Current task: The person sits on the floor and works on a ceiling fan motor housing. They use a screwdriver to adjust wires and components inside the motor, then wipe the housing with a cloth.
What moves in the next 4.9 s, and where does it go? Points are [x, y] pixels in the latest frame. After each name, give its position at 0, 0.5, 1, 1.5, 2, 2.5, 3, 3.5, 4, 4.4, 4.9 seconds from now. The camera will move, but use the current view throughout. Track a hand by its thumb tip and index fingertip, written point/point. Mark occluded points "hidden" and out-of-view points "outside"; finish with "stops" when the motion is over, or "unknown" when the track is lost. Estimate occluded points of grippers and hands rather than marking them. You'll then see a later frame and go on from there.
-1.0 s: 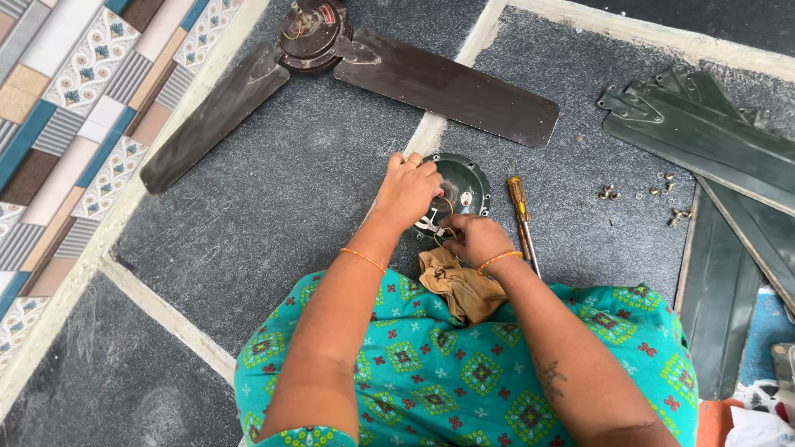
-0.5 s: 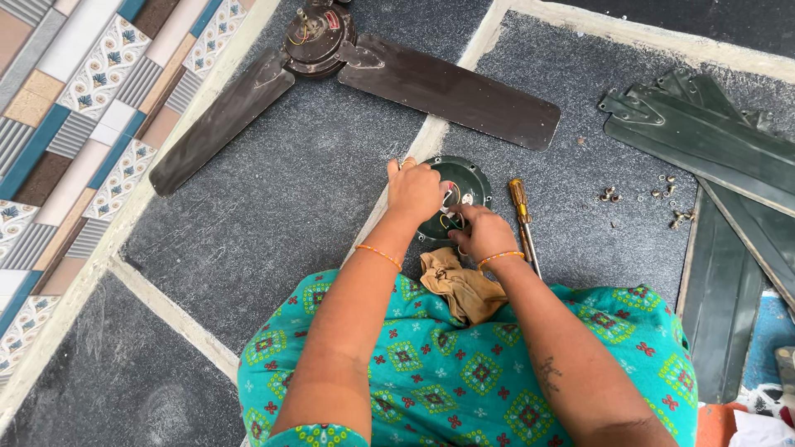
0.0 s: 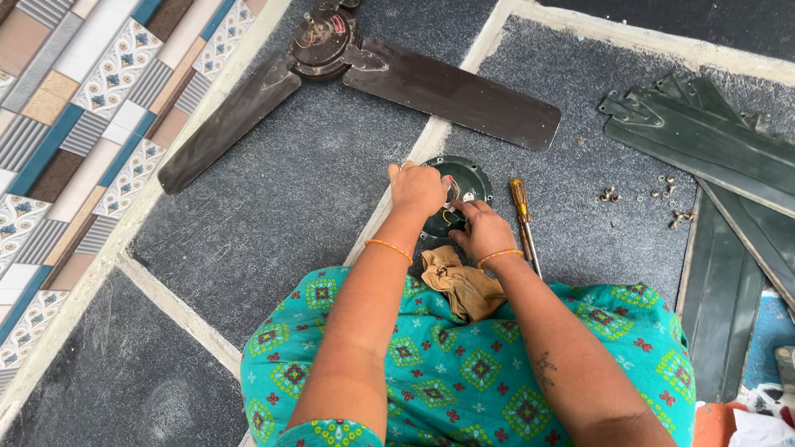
white cylindrical capacitor with wires: hidden hidden hidden hidden hidden hidden [481, 215] [496, 221] [502, 221] [511, 216] [509, 214]
left hand: [448, 179]/[432, 190] [445, 174]/[429, 190] [444, 175]/[429, 191] [449, 178]/[432, 195] [451, 181]/[434, 192] [435, 218]/[427, 204] [439, 216]/[430, 212] [437, 205]/[427, 203] [439, 202]/[428, 200] [445, 202]/[431, 201] [446, 201]/[431, 201]
right hand: [453, 238]/[453, 204] [453, 234]/[453, 200] [452, 236]/[453, 206] [453, 240]/[452, 205] [454, 238]/[453, 206] [458, 227]/[455, 200] [468, 227]/[470, 196] [473, 235]/[481, 200] [483, 237]/[489, 197] [495, 227]/[500, 189] [494, 229]/[505, 182]

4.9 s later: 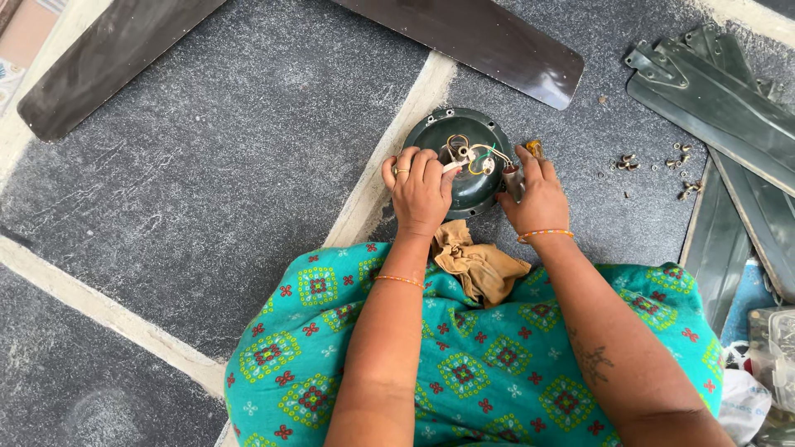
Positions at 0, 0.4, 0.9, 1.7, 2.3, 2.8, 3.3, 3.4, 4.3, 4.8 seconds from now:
white cylindrical capacitor with wires: [513, 181] [511, 175] [503, 172] [517, 156] stops
small metal screw: hidden hidden hidden hidden hidden hidden [634, 191] [639, 195] [601, 222] [561, 188]
left hand: [458, 168]/[439, 167] [458, 167]/[439, 169] [460, 182]/[435, 161] [446, 217]/[433, 197] [444, 208]/[433, 194] [445, 217]/[435, 199] [438, 232]/[427, 218] [437, 235]/[427, 222] [401, 270]/[389, 256] [404, 238]/[393, 224]
right hand: [501, 199]/[520, 147] [497, 198]/[517, 146] [499, 198]/[526, 139] [655, 166]/[657, 165] [630, 174]/[632, 175] [644, 163]/[649, 163] [632, 199]/[639, 186] [637, 201]/[643, 192] [619, 210]/[615, 201] [570, 181]/[571, 171]

